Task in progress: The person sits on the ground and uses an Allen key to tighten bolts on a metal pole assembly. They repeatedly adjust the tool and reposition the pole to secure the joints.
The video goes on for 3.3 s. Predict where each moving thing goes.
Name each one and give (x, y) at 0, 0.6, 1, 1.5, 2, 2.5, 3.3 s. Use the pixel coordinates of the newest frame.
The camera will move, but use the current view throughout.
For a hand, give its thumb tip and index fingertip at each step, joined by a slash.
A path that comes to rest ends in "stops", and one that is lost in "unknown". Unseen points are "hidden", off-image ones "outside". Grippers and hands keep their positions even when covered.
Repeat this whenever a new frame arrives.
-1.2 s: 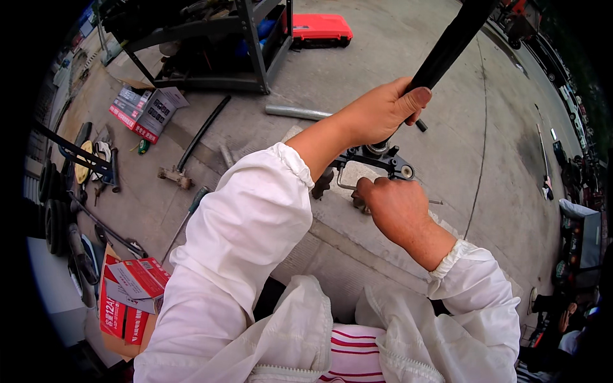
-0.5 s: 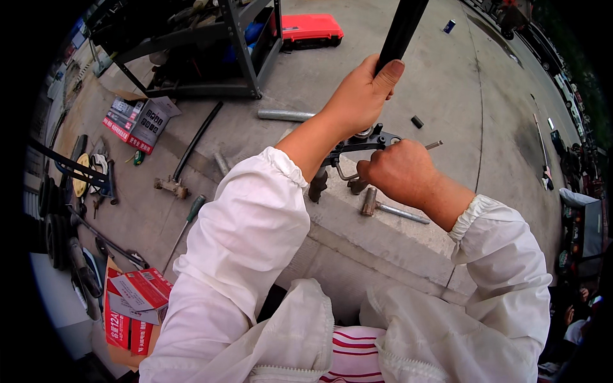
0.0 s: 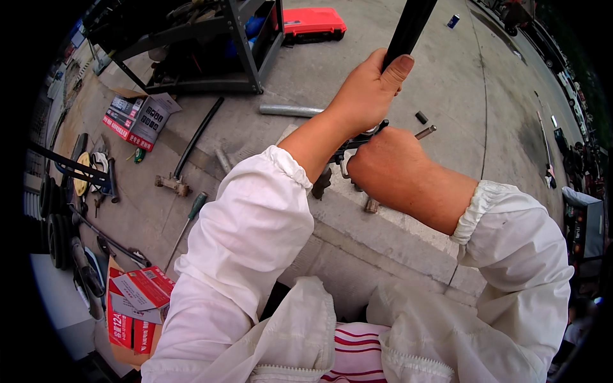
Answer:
black metal pole assembly (scooter fork): (369, 123) (369, 116) (373, 111) (378, 112) (432, 70) (517, 83) (439, 38)
long metal Allen key: (381, 155) (381, 161) (374, 166) (378, 168) (412, 195) (430, 196) (488, 199)
left hand: (412, 56)/(401, 78) (436, 69)/(415, 76) (450, 38)/(425, 60) (444, 42)/(427, 62) (468, 69)/(447, 85) (561, 105)/(535, 116) (490, 48)/(448, 54)
right hand: (382, 175)/(382, 176) (415, 160)/(415, 151) (413, 158)/(411, 153) (402, 157)/(411, 153) (452, 121)/(450, 114) (456, 137)/(437, 140) (399, 123)/(394, 131)

